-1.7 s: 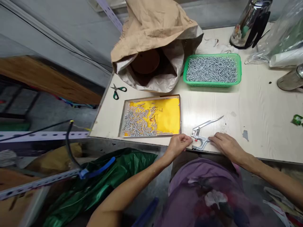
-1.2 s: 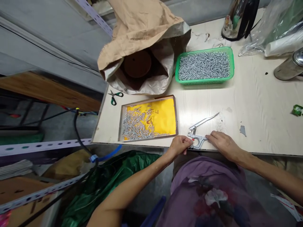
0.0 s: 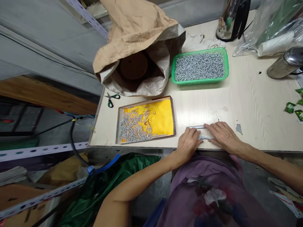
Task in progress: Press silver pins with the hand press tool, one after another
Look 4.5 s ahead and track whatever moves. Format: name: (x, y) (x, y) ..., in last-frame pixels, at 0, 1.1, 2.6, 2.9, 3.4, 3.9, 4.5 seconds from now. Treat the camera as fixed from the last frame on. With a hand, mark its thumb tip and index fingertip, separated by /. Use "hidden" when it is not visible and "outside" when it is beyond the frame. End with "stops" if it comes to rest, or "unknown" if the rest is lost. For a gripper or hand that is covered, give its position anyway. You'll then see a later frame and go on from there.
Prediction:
silver hand press pliers: (200, 132) (202, 130) (193, 135) (194, 131) (196, 132) stops
small silver pin: hidden hidden hidden (163, 127) (188, 141) stops
left hand: (201, 139)/(199, 134) (212, 140)/(212, 130) (147, 123)/(148, 125) (164, 129)/(164, 130) (189, 140)/(186, 144) stops
right hand: (209, 136)/(201, 125) (214, 136)/(211, 124) (183, 61)/(178, 57) (199, 132)/(197, 131) (204, 139)/(203, 140) (204, 140)/(203, 139) (206, 138)/(204, 122)

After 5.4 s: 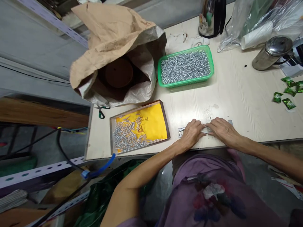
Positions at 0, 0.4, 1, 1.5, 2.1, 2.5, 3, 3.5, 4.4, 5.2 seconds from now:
silver hand press pliers: (197, 131) (197, 127) (190, 131) (188, 130) (182, 135) (187, 131) (189, 131) (191, 132) (197, 130) (193, 130)
small silver pin: hidden hidden hidden hidden hidden (179, 138) (185, 142) (185, 142) hidden hidden
left hand: (206, 132)/(205, 128) (206, 128)/(203, 122) (218, 150)/(214, 132) (150, 131)/(153, 130) (139, 117)/(142, 119) (180, 138)/(180, 139) (187, 141)/(185, 144) (187, 142)/(184, 145) (203, 136)/(203, 123) (205, 137)/(205, 125)
right hand: (208, 129)/(206, 128) (208, 126)/(204, 120) (192, 118)/(186, 111) (176, 133)/(178, 138) (174, 84)/(171, 83) (201, 136)/(200, 135) (205, 135)/(204, 137) (202, 139)/(195, 118) (206, 136)/(202, 124) (206, 131)/(203, 121)

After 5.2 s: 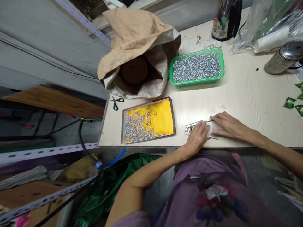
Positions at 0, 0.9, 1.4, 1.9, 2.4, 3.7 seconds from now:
silver hand press pliers: (199, 128) (194, 130) (191, 133) (192, 131) (195, 131) (195, 131)
small silver pin: hidden hidden hidden hidden (183, 135) (189, 140)
left hand: (210, 136)/(211, 125) (159, 130)/(161, 128) (148, 116)/(149, 118) (166, 129)/(167, 132) (177, 141)/(183, 137) (189, 140)/(187, 143)
right hand: (211, 130)/(209, 121) (179, 137)/(182, 140) (178, 68)/(176, 64) (204, 130)/(204, 132) (210, 136)/(207, 137) (208, 139)/(205, 126)

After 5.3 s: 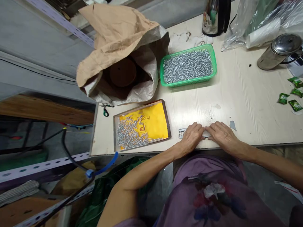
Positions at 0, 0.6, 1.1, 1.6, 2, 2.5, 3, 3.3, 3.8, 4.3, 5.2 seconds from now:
silver hand press pliers: (198, 133) (192, 131) (190, 133) (187, 135) (187, 135) (189, 133) (189, 132) (189, 133) (190, 134) (190, 135) (198, 131)
small silver pin: hidden hidden hidden hidden hidden (177, 138) (184, 141) (185, 143) (184, 143) (184, 143) hidden
right hand: (210, 132)/(207, 131) (206, 128)/(204, 119) (184, 135)/(187, 137) (176, 120)/(171, 121) (178, 72)/(174, 66) (202, 139)/(199, 136) (203, 138)/(201, 138) (205, 138)/(201, 139) (203, 140)/(197, 115) (202, 136)/(199, 122) (206, 134)/(204, 127)

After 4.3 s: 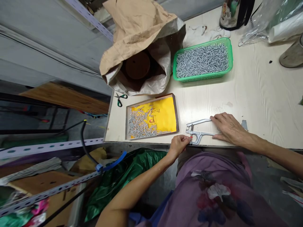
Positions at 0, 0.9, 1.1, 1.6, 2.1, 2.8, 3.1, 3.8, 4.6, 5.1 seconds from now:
silver hand press pliers: (198, 131) (206, 128) (206, 129) (200, 128) (200, 129) (197, 133) (197, 133) (198, 130) stops
small silver pin: (191, 139) hidden hidden hidden hidden (187, 94) hidden hidden hidden hidden
left hand: (192, 137)/(190, 142) (211, 133)/(211, 126) (212, 130)/(209, 130) (215, 139)/(217, 128) (222, 152)/(221, 142) (150, 116)/(154, 114) (150, 117)/(153, 118) (187, 137)/(185, 140) (191, 139)/(188, 140) (192, 139)/(189, 141)
right hand: (210, 134)/(208, 119) (214, 131)/(213, 124) (215, 128)/(215, 129) (215, 127)/(214, 117) (194, 129)/(194, 134) (188, 95)/(187, 95) (200, 59)/(198, 55) (210, 137)/(207, 136) (210, 138)/(207, 126) (209, 136)/(206, 118)

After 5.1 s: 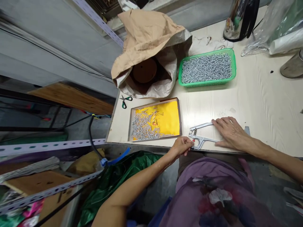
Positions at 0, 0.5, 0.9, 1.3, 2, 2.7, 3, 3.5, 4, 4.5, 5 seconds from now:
silver hand press pliers: (201, 134) (205, 132) (207, 134) (202, 134) (202, 131) (195, 135) (195, 135) (195, 135) (195, 135) (195, 135) (203, 130)
small silver pin: (194, 143) hidden hidden hidden hidden (197, 62) hidden hidden hidden hidden hidden
small silver pin: hidden hidden hidden hidden hidden hidden hidden (162, 113) (159, 118) (156, 123) (194, 134)
left hand: (194, 143)/(192, 145) (211, 140)/(213, 129) (213, 140)/(217, 129) (215, 133)/(214, 133) (220, 145)/(219, 138) (167, 115)/(170, 113) (154, 110)/(157, 112) (162, 112)/(162, 114) (161, 118)/(160, 120) (158, 124)/(159, 124) (195, 132)/(192, 138)
right hand: (212, 141)/(210, 122) (215, 140)/(212, 127) (221, 144)/(219, 131) (219, 134)/(218, 133) (196, 139)/(193, 139) (195, 64)/(196, 63) (202, 60)/(206, 53) (161, 110)/(160, 109) (157, 115)/(159, 119) (168, 118)/(167, 118) (215, 136)/(212, 138)

